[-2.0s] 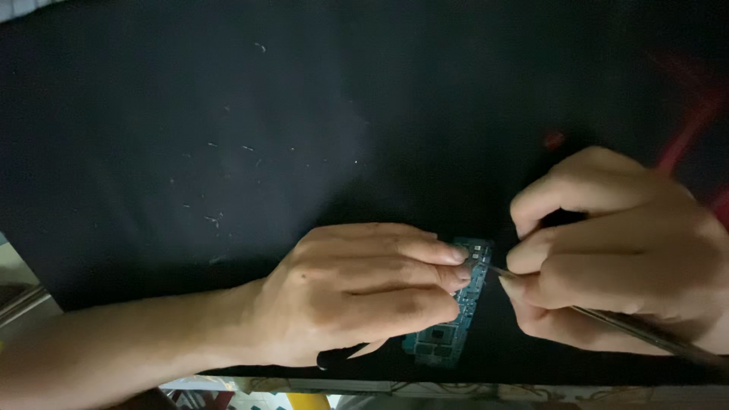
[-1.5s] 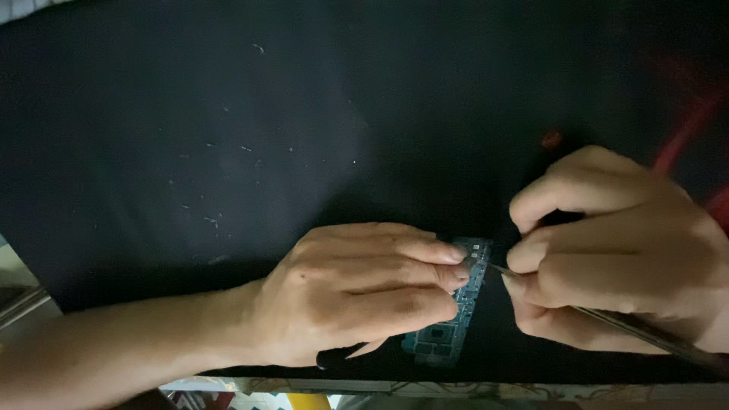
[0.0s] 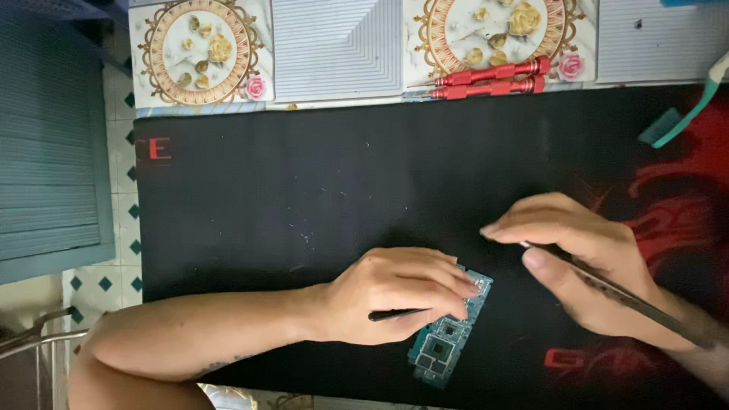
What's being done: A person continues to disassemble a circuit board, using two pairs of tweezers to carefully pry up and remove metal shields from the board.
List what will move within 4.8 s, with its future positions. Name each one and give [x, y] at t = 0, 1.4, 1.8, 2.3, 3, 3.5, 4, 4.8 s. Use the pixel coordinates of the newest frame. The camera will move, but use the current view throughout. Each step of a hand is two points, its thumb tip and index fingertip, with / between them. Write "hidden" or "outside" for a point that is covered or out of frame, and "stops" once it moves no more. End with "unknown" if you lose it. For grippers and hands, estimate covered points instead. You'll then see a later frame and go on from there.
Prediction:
blue circuit board: [452, 327] [456, 320] [453, 322] [449, 323] [457, 309] [473, 283] stops
silver tweezers: [609, 289] [607, 290] [577, 291] [594, 293] [574, 286] [569, 291] stops
black tweezers: [410, 311] [424, 293] [422, 298] [422, 285] [418, 292] [417, 284] [412, 288] [411, 288]
left hand: [449, 313]/[464, 315] [452, 292]/[470, 292] [457, 308]/[466, 298] [456, 292]/[468, 273] [457, 290]/[466, 293] [462, 278]/[476, 279] stops
right hand: [528, 252]/[493, 236] [553, 263]/[508, 263] [501, 269]/[494, 251] [508, 267]/[499, 257] [500, 264]/[491, 244] [500, 291]/[542, 304] [504, 297]/[520, 290] [502, 286]/[516, 282]

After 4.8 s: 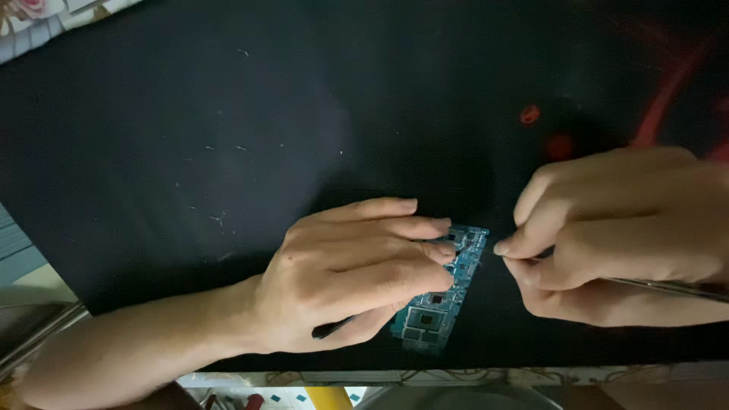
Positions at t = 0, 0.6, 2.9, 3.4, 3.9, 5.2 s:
black tweezers: [342, 322] [341, 321] [341, 321] [343, 324] [342, 327] outside
left hand: [425, 280]/[443, 283] [425, 282]/[444, 279] [425, 280]/[444, 279] [431, 284]/[445, 279] [429, 286]/[444, 286] outside

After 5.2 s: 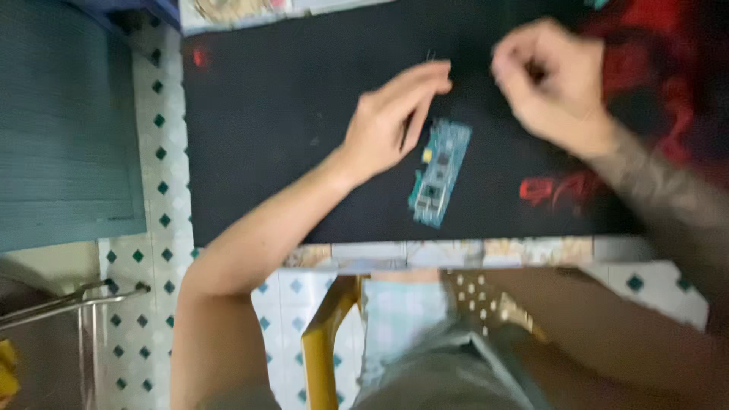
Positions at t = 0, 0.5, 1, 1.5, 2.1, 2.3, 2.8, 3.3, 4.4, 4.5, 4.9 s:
silver tweezers: hidden [532, 67] [531, 99] [534, 95] [533, 107] [535, 109] [537, 112] [540, 112] [547, 104] stops
black tweezers: [409, 123] [413, 127] [412, 97] [411, 111] [404, 116] [405, 115] [406, 115] [404, 113] [410, 109] stops
left hand: [424, 96]/[448, 87] [443, 99]/[455, 80] [439, 95]/[451, 87] [439, 101]/[450, 91] [448, 110]/[451, 98] [446, 109]/[451, 98] [445, 108]/[452, 97] [447, 104]/[453, 96] [441, 97]/[453, 94] stops
right hand: [503, 52]/[502, 59] [496, 67]/[503, 60] [510, 122]/[499, 96] [500, 109]/[498, 94] [495, 115]/[494, 108] [499, 118]/[492, 112] [504, 120]/[487, 110] [501, 120]/[493, 106] [494, 106]/[505, 107] stops

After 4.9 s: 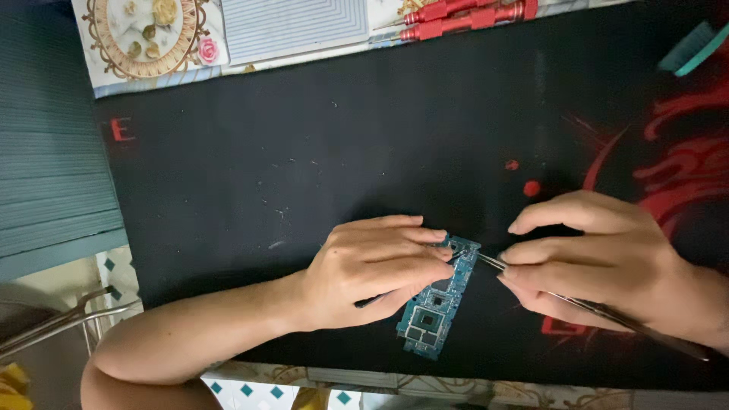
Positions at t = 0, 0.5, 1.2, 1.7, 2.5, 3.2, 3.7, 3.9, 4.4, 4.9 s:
silver tweezers: [592, 307] [595, 309] [591, 299] [591, 298] [601, 308] [599, 308] [600, 311] [603, 311] stops
right hand: [515, 283]/[518, 281] [515, 283]/[521, 281] [511, 271]/[524, 273] [515, 256]/[521, 270] [515, 273]/[530, 283] [512, 276]/[524, 282] [511, 272]/[523, 283] [516, 280]/[529, 286] stops

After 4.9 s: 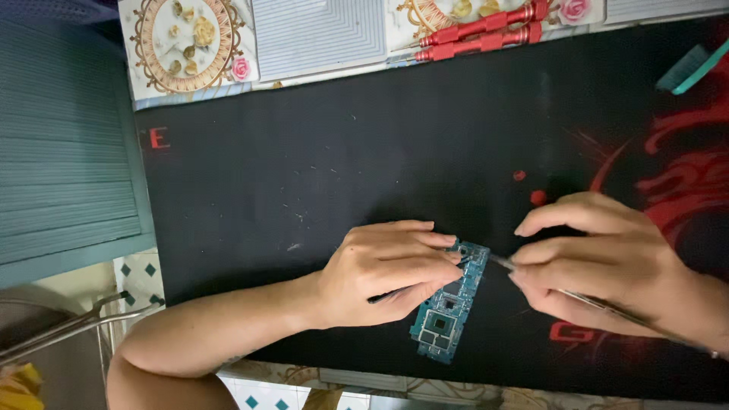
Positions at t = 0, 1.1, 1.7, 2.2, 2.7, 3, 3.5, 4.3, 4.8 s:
blue circuit board: [451, 301] [447, 330] outside [432, 357] [452, 401] [435, 393] [383, 272] [407, 188] [434, 183]
silver tweezers: [606, 307] [609, 229] [503, 214] [496, 188] [545, 284] outside [439, 276] [496, 165] [547, 181]
black tweezers: [396, 292] [407, 313] hidden hidden hidden hidden hidden [330, 232] [350, 214]
left hand: [446, 276]/[457, 276] [426, 292]/[450, 307] [398, 380]/outside [419, 346]/[430, 329] [414, 329]/[415, 317] [398, 320]/[396, 305] [366, 282]/[369, 298] [385, 225]/[402, 202] [406, 215]/[422, 204]
right hand: [520, 277]/[530, 284] [551, 200]/[550, 184] [471, 192]/[474, 181] [461, 164]/[459, 147] [490, 294]/[502, 247] outside/[414, 401] [415, 270]/[392, 251] [464, 189]/[447, 161] [490, 160]/[477, 150]

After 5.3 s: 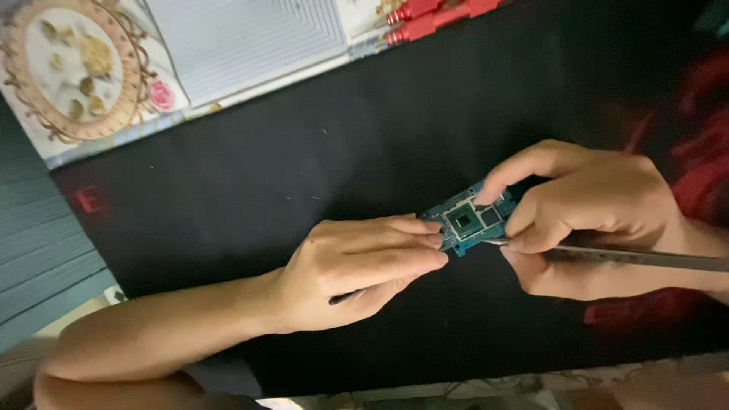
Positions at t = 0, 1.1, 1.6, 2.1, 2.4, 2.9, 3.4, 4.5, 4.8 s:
blue circuit board: [447, 228] [437, 216] [436, 249] [435, 252] [429, 243] [451, 218] [468, 228] stops
silver tweezers: [604, 255] [543, 224] [587, 252] [593, 250] [533, 258] [561, 194] [562, 231] [570, 256] [572, 258]
black tweezers: [358, 293] [340, 284] [344, 305] [339, 310] [327, 277] [351, 291] [357, 310] [361, 303] [360, 305]
left hand: [426, 272]/[440, 260] [409, 253]/[421, 246] [408, 282]/[425, 279] [409, 288]/[422, 288] [393, 268]/[407, 259] [417, 276]/[426, 266] [424, 292]/[442, 281] [439, 273]/[443, 256] [437, 275]/[443, 258]
right hand: [502, 247]/[541, 260] [456, 219]/[502, 224] [464, 258]/[498, 256] [466, 262]/[501, 263] [463, 263]/[468, 231] [550, 220]/[481, 173] [517, 256]/[491, 223] [519, 267]/[516, 260] [520, 271]/[514, 263]

